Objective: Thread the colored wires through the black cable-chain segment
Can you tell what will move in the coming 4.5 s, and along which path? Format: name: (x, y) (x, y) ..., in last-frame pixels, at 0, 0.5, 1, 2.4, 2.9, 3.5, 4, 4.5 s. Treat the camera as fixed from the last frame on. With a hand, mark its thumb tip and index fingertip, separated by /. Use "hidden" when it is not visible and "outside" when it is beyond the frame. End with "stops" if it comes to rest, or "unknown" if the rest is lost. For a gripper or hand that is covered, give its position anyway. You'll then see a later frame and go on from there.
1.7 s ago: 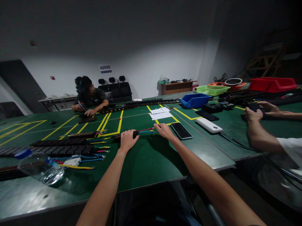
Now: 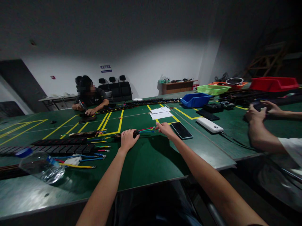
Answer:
right hand: (156, 122)/(155, 130) (158, 123)/(157, 128) (156, 122)/(155, 127) (155, 125)/(156, 131) (156, 125)/(155, 130) (153, 127)/(156, 134) stops

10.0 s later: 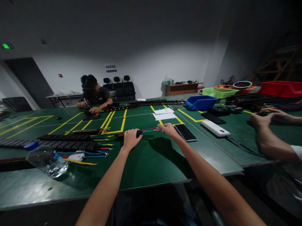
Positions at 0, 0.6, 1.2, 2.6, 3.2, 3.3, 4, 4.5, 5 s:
right hand: (158, 125)/(158, 132) (159, 124)/(158, 130) (159, 125)/(158, 130) (160, 129)/(159, 129) (157, 134)/(157, 133) (157, 134)/(157, 131) (157, 132)/(157, 132) (159, 122)/(161, 126) (161, 128)/(161, 129)

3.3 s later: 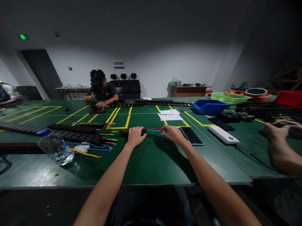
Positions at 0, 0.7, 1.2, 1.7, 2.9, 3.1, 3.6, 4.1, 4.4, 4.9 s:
right hand: (162, 134)/(161, 131) (162, 132)/(162, 132) (165, 122)/(166, 127) (165, 128)/(165, 129) (162, 135)/(166, 139) (164, 133)/(166, 134) (161, 129)/(165, 133) (164, 130)/(164, 131) (164, 127)/(165, 131) (166, 129)/(166, 132)

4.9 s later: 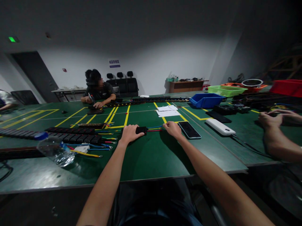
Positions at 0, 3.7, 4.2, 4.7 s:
black cable-chain segment with colored wires: (137, 130) (92, 121) stops
dark red-brown cable-chain segment with colored wires: (90, 126) (138, 118) (144, 120) (139, 126)
left hand: (145, 133)/(139, 129) (133, 128)/(134, 125) (147, 133)/(145, 125) (144, 137)/(142, 131)

